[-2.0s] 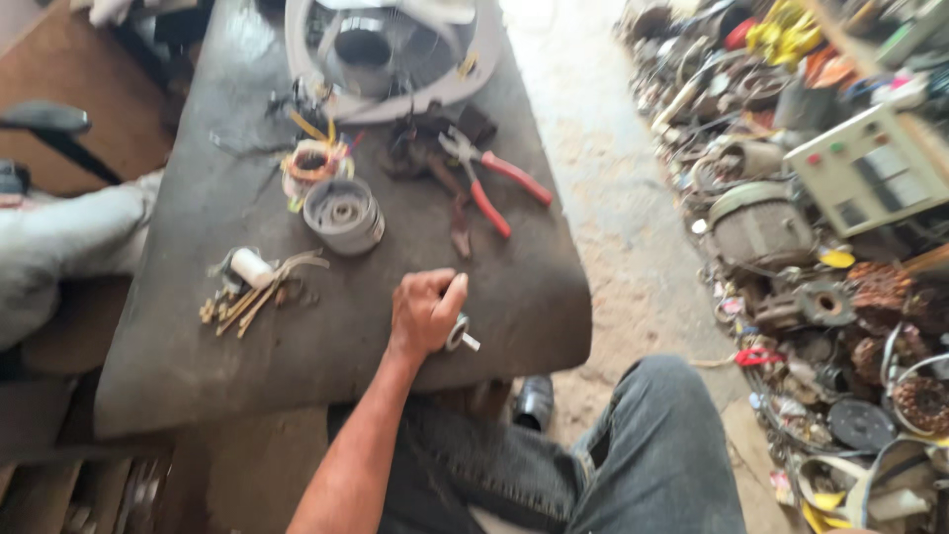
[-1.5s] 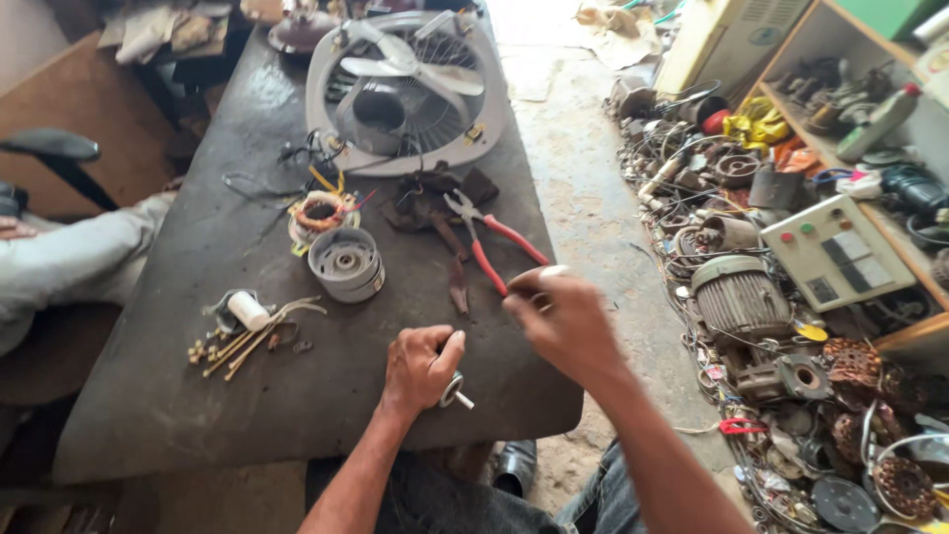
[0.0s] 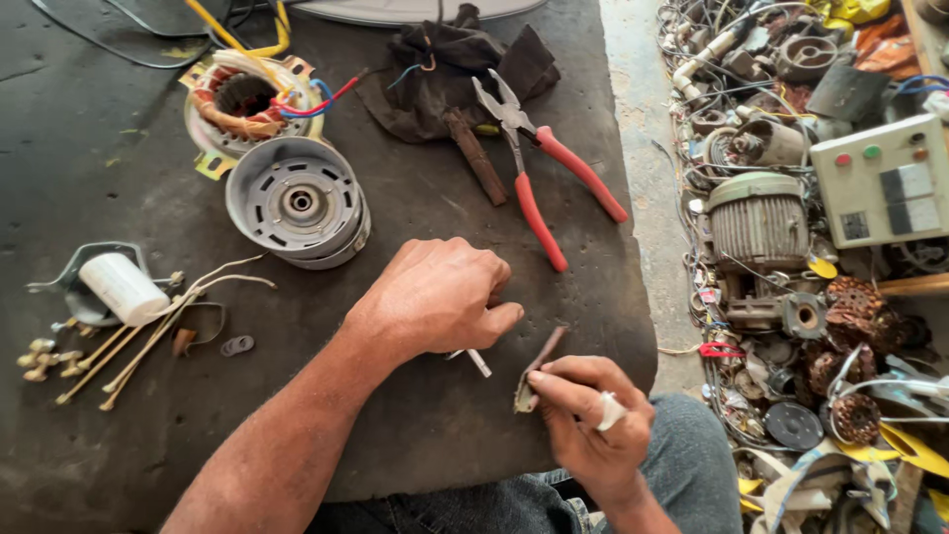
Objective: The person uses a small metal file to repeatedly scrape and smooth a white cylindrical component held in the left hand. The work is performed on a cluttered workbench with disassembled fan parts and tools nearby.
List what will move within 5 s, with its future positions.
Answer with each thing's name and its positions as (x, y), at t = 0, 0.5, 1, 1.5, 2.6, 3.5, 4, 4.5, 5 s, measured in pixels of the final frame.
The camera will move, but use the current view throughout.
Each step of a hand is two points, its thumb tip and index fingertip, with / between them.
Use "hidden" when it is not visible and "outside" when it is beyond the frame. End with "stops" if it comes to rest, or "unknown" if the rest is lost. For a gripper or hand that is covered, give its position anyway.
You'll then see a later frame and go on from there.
metal motor rotor with white shaft: (469, 353) (472, 358) (453, 365) (461, 364) (465, 335) stops
small rusty metal file: (538, 368) (527, 373) (517, 421) (471, 424) (490, 412) (487, 414) (493, 423) (497, 406) (501, 403)
left hand: (510, 312)/(477, 308) (495, 313)/(469, 308) (466, 300)/(430, 321) (469, 288)/(440, 309) (490, 286)/(472, 284) stops
right hand: (539, 382)/(540, 374) (534, 370)/(528, 360) (517, 371)/(510, 359) (472, 386)/(471, 370) (470, 377)/(474, 376) (465, 367)/(476, 370) (463, 365)/(474, 365) (460, 361)/(472, 354) (461, 359)/(475, 356)

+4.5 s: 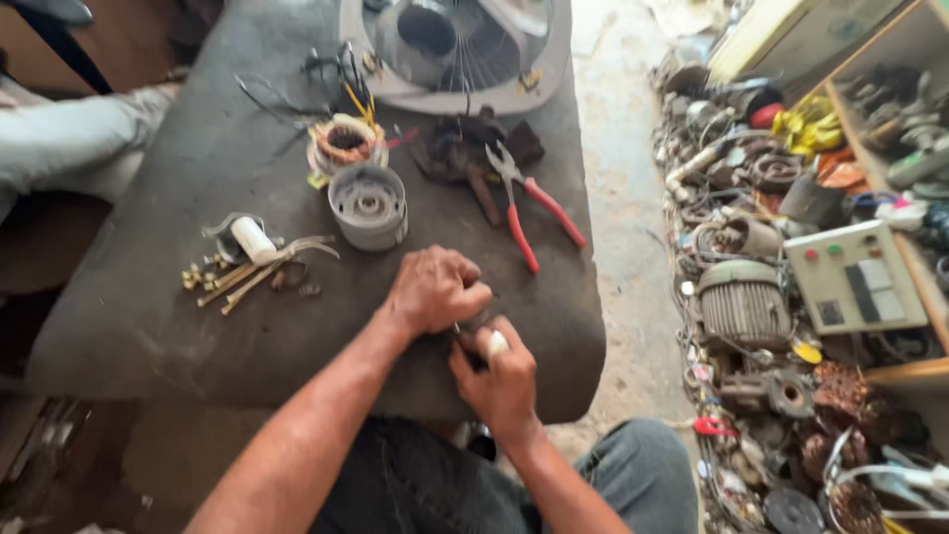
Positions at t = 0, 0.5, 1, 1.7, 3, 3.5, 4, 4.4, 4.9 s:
small rusty metal file: (473, 329) (476, 329) (474, 332) (470, 333) (473, 329) (476, 327) (475, 327) (472, 341) (492, 332)
left hand: (482, 287)/(469, 286) (482, 290)/(469, 290) (482, 291)/(468, 290) (475, 283)/(464, 286) (477, 279)/(462, 286) (475, 283)/(457, 290) (475, 285)/(460, 294) (466, 285)/(449, 296) (450, 276)/(437, 290)
right hand: (453, 336)/(462, 331) (454, 335)/(464, 334) (456, 334)/(465, 333) (453, 335)/(461, 331) (454, 334)/(465, 335) (454, 334)/(464, 334) (456, 336)/(465, 331) (456, 340)/(469, 337) (495, 335)/(504, 335)

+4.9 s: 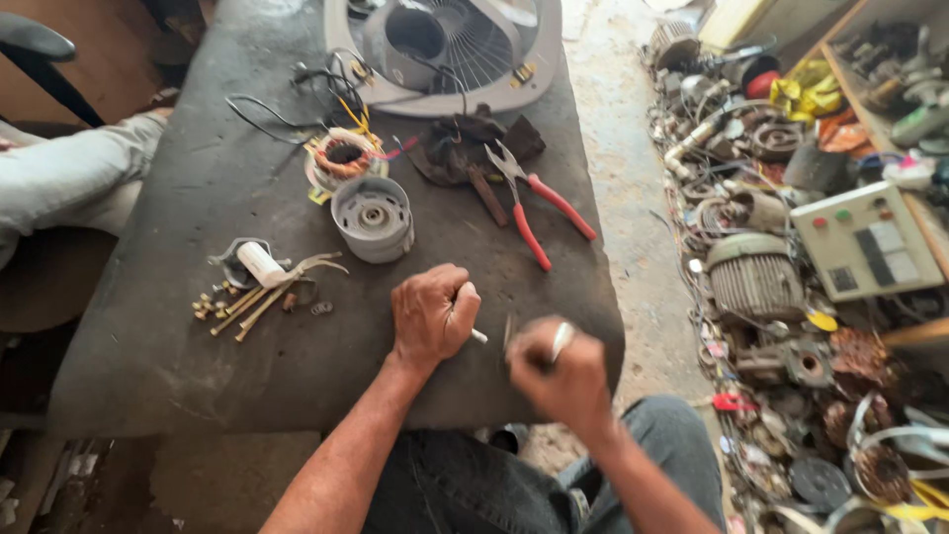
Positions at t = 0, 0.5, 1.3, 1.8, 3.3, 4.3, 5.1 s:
small rusty metal file: (509, 335) (484, 262) (484, 262) (484, 262) (484, 262) (484, 262) (493, 319)
left hand: (461, 282)/(449, 297) (451, 291)/(439, 313) (459, 300)/(448, 316) (450, 288)/(436, 319) (457, 265)/(441, 305) (466, 286)/(458, 291) (475, 291)/(463, 290)
right hand: (512, 338)/(521, 337) (480, 355)/(483, 329) (482, 347)/(485, 335) (485, 351)/(484, 336) (488, 342)/(488, 332) (506, 295)/(496, 275) (479, 345)/(484, 335)

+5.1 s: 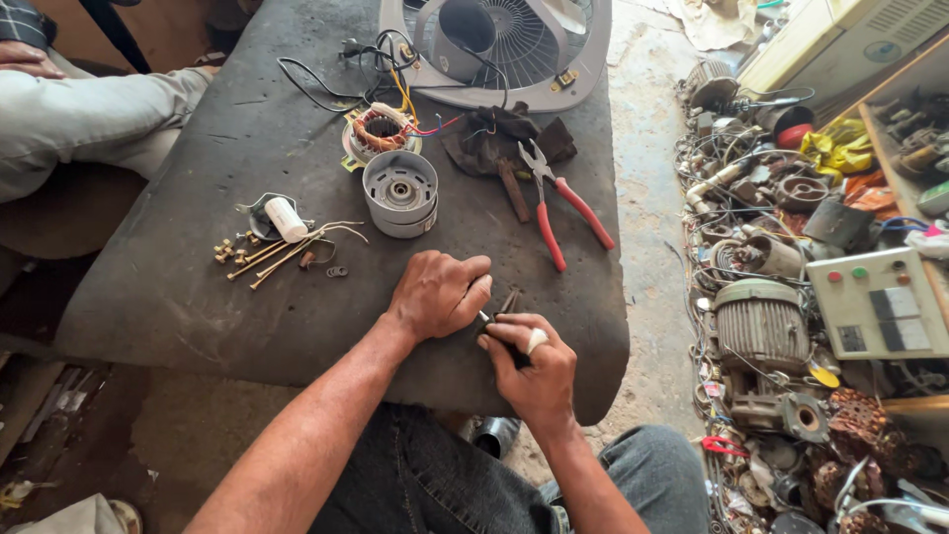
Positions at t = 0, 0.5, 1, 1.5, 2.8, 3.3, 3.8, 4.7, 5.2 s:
metal motor rotor with white shaft: (482, 314) (484, 334) (475, 341) (476, 341) hidden hidden (478, 321) stops
small rusty metal file: (504, 309) (524, 328) (511, 362) (494, 355) (493, 329) (491, 332) (526, 324) (505, 318) (499, 333)
left hand: (489, 281)/(477, 279) (486, 302)/(479, 299) (475, 321)/(467, 318) (481, 314)/(471, 314) (483, 313)/(469, 309) (482, 313)/(469, 308) (485, 287)/(469, 295) stops
right hand: (485, 334)/(491, 325) (503, 335)/(516, 315) (485, 360)/(490, 353) (483, 344)/(484, 348) (478, 347)/(487, 336) (481, 344)/(494, 328) (508, 321)/(529, 293) (486, 333)/(497, 323) (487, 331)/(495, 329)

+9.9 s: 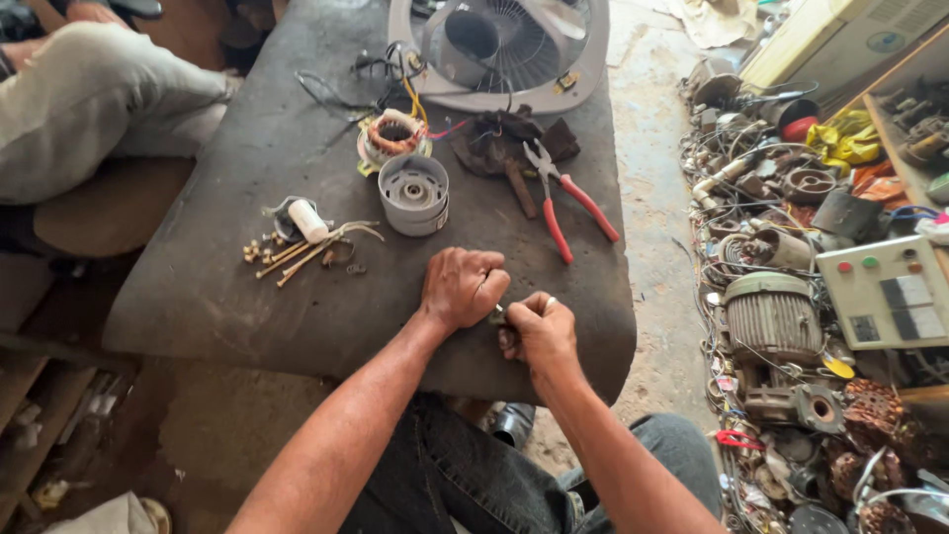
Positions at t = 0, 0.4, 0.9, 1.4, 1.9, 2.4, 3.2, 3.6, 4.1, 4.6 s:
right hand: (512, 314)/(512, 318) (510, 310)/(513, 314) (509, 316)/(512, 318) (492, 322)/(501, 316) stops

